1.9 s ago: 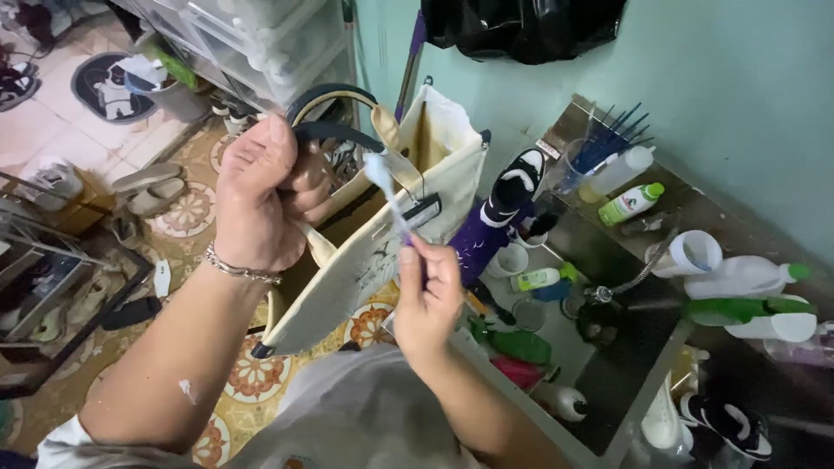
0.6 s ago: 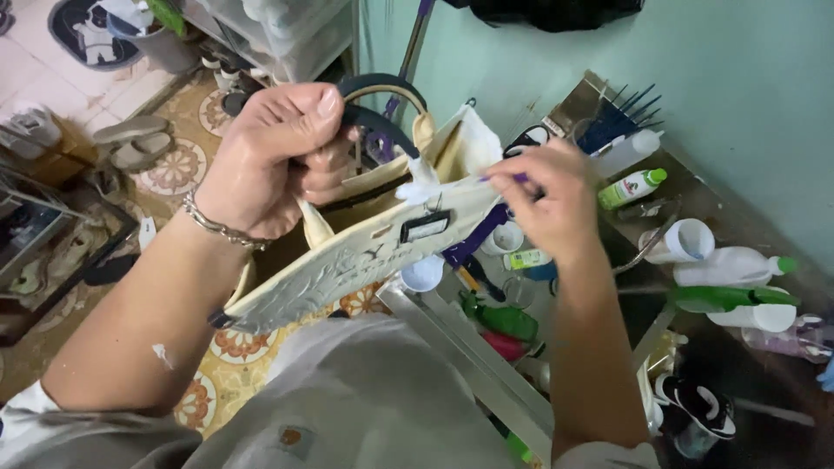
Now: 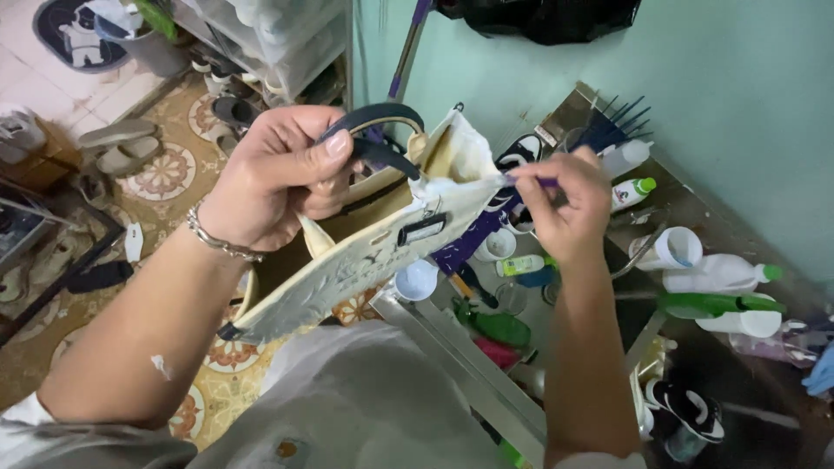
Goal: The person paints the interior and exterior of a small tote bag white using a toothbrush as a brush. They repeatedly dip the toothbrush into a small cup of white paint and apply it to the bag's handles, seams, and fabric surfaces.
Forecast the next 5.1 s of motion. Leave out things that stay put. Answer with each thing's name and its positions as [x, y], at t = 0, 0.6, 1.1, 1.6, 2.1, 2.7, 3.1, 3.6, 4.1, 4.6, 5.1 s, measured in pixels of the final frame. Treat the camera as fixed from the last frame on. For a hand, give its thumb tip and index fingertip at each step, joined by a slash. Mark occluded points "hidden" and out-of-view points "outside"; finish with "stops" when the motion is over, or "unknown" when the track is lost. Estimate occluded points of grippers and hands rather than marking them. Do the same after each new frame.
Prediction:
cream tote bag with dark handles: [371, 232] [376, 236] [272, 220] [284, 209] [300, 193] [324, 219] [307, 216] [307, 206] [317, 202] [295, 200] [285, 180]
purple-handled toothbrush: [495, 182] [478, 159] [446, 293] [421, 280] [457, 278] [379, 206] [375, 197] [386, 205] [382, 219] [424, 180] [444, 190]
left hand: [348, 147]/[339, 177] [346, 174]/[323, 198] [192, 149]/[170, 175] unknown
right hand: [523, 173]/[516, 177] [492, 157]/[491, 154] [451, 298]/[452, 294] [429, 293]/[424, 283] [470, 291]/[471, 290] [396, 210]/[395, 204] [391, 207]/[388, 199] [401, 204]/[398, 197] [399, 216]/[395, 208] [437, 195]/[435, 186] [450, 212]/[438, 220]

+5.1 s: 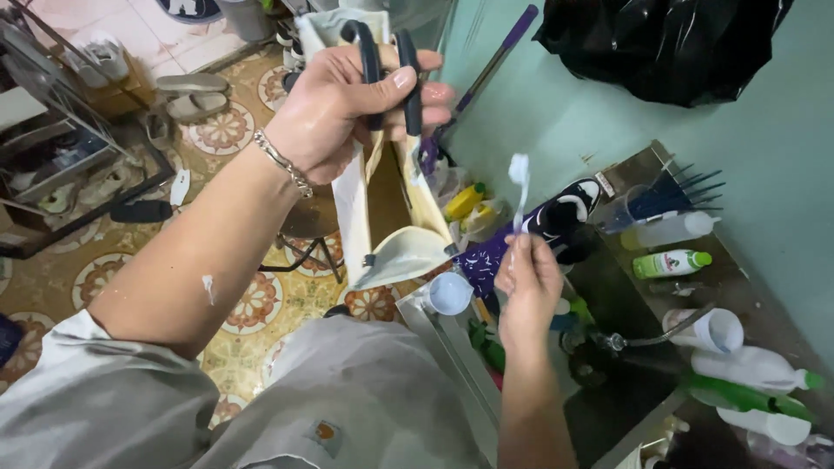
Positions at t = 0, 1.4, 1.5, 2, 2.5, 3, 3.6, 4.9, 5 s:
cream tote bag with dark handles: [388, 176] [337, 172] [324, 181] [319, 200] [372, 197] [418, 206] [421, 204] [430, 224] [435, 222]
purple-handled toothbrush: [519, 219] [508, 261] [502, 287] [457, 302] [515, 292] [515, 232] [497, 242] [473, 259] [442, 284]
left hand: [410, 78]/[433, 63] [326, 98]/[310, 115] [319, 109]/[302, 124] [291, 126]/[275, 138] [343, 118]/[327, 135] [379, 116]/[353, 126] [378, 111]/[352, 122] [364, 134]/[351, 131] [374, 130]/[356, 130]
right hand: [519, 242]/[505, 246] [511, 280]/[502, 283] [509, 306]/[511, 300] [457, 310]/[455, 317] [532, 310]/[523, 302] [530, 246]/[529, 234] [519, 253]/[517, 243] [491, 272]/[488, 265] [470, 293]/[464, 285]

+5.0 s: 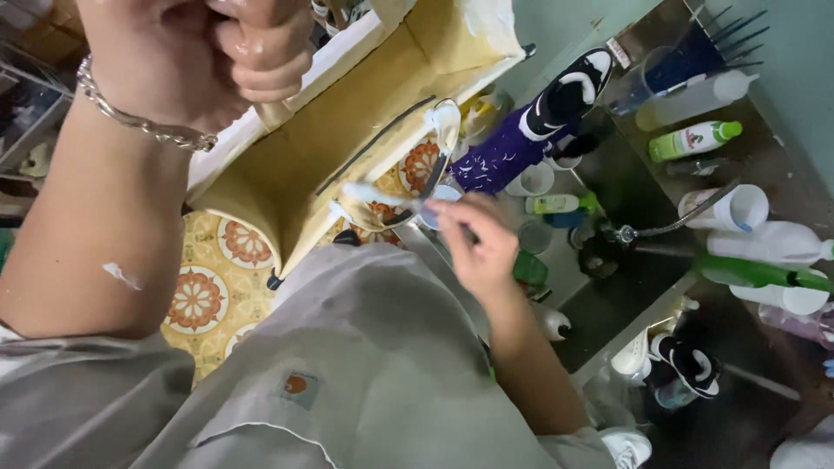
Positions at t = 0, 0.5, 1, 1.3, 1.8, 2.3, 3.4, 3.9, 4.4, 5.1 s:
cream tote bag with dark handles: [358, 137] [347, 146] [344, 139] [334, 121] [309, 119] [277, 132] [374, 119] [387, 129] [380, 111] [353, 108]
purple-handled toothbrush: [414, 206] [448, 195] [424, 218] [446, 218] [479, 215] [451, 213] [459, 216] [475, 155] [445, 143] [422, 100]
left hand: [216, 6]/[214, 15] [297, 42]/[263, 46] [266, 17]/[255, 38] outside/[220, 9] outside/[249, 25] outside/[203, 23] outside [365, 25]/[335, 44] [332, 51]/[341, 48] [357, 1]/[314, 60]
right hand: [447, 212]/[440, 203] [472, 214]/[463, 210] [449, 235]/[445, 220] [461, 230]/[458, 216] [483, 223]/[482, 219] [450, 224]/[450, 232] [470, 243]/[473, 226] [507, 160]/[493, 161] [469, 138]/[461, 144] [367, 135]/[413, 121]

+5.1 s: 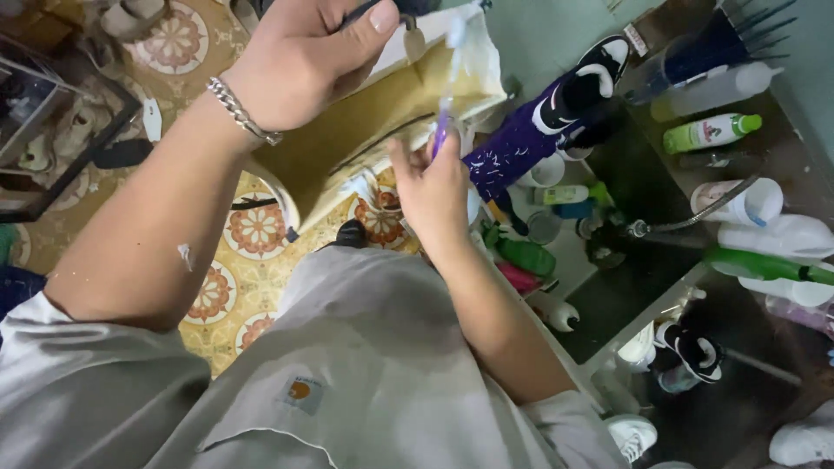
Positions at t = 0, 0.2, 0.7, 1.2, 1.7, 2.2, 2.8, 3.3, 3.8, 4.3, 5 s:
cream tote bag with dark handles: [384, 124] [363, 120] [395, 107] [389, 121] [341, 126] [346, 127] [359, 125] [371, 133] [376, 128] [381, 116] [393, 118]
purple-handled toothbrush: [446, 102] [482, 90] [491, 98] [507, 116] [481, 221] [463, 205] [477, 185] [472, 178] [480, 179] [397, 226] [419, 214]
left hand: [393, 13]/[344, 73] outside/[321, 74] [329, 21]/[310, 6] [323, 89]/[324, 94] [302, 77]/[281, 104] [284, 93]/[286, 78] [331, 87]/[338, 66] [347, 91]/[350, 69] [345, 97]/[354, 64] [331, 96]/[343, 76] [325, 101]/[336, 77]
right hand: [389, 141]/[434, 122] [411, 136]/[439, 133] [416, 143]/[447, 141] [430, 155]/[463, 156] [499, 238]/[493, 229] [473, 227]/[467, 233] [490, 205]/[489, 194] [482, 191]/[480, 179] [487, 188]/[481, 182] [413, 245]/[398, 237] [415, 231]/[403, 224]

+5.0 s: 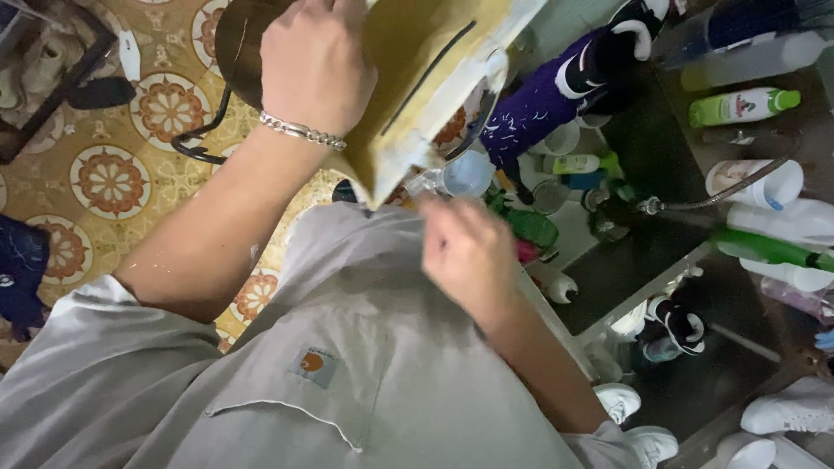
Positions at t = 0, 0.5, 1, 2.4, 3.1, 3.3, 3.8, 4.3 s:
cream tote bag with dark handles: [410, 78] [389, 78] [347, 73] [373, 62] [365, 69] [374, 83] [368, 92] [335, 87]
purple-handled toothbrush: [437, 190] [444, 176] [450, 178] [481, 174] [497, 149] [527, 116] [498, 132] [484, 197]
left hand: [334, 53]/[347, 25] [313, 15]/[308, 22] outside/[241, 20] outside/[277, 64] outside/[245, 51] outside/[248, 63] [268, 10]/[245, 51] outside/[187, 38]
right hand: [431, 208]/[418, 201] [461, 193]/[460, 184] [463, 201]/[467, 189] [486, 202]/[491, 194] [502, 181]/[511, 168] [530, 154]/[538, 140] [506, 157]/[510, 144] [491, 197]/[491, 193]

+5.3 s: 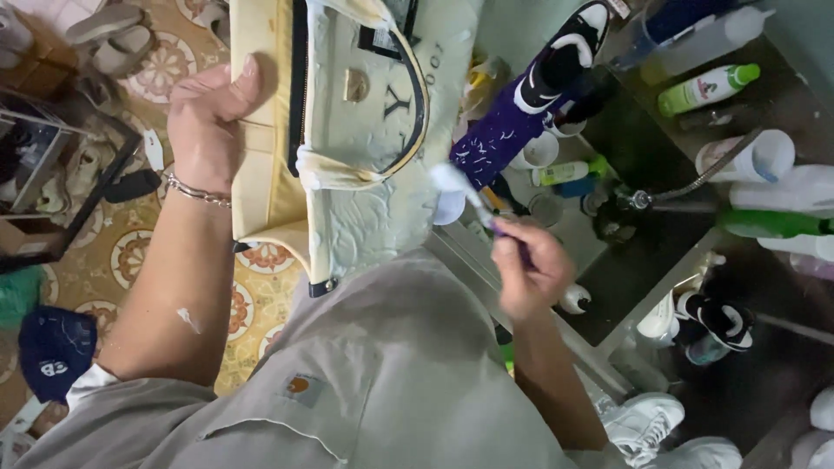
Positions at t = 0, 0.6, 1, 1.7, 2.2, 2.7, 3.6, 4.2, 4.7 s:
cream tote bag with dark handles: [345, 137] [370, 154] [377, 157] [387, 146] [404, 139] [393, 133] [418, 104] [409, 111] [415, 104]
purple-handled toothbrush: [485, 216] [483, 200] [497, 154] [491, 153] [499, 111] [557, 139] [608, 111] [451, 217] [491, 139]
left hand: [257, 67]/[256, 84] [271, 71]/[276, 107] [284, 84]/[296, 95] [289, 87]/[296, 95] [316, 90]/[322, 95] [326, 75]/[332, 83] [372, 90]/[355, 120] [365, 82]/[359, 120] [360, 96]/[354, 133]
right hand: [504, 240]/[502, 227] [492, 227]/[491, 218] [514, 178]/[515, 163] [509, 166]/[504, 155] [513, 117]/[510, 100] [518, 160]/[499, 168] [534, 155]/[522, 157] [465, 227]/[464, 219] [508, 171]/[507, 157]

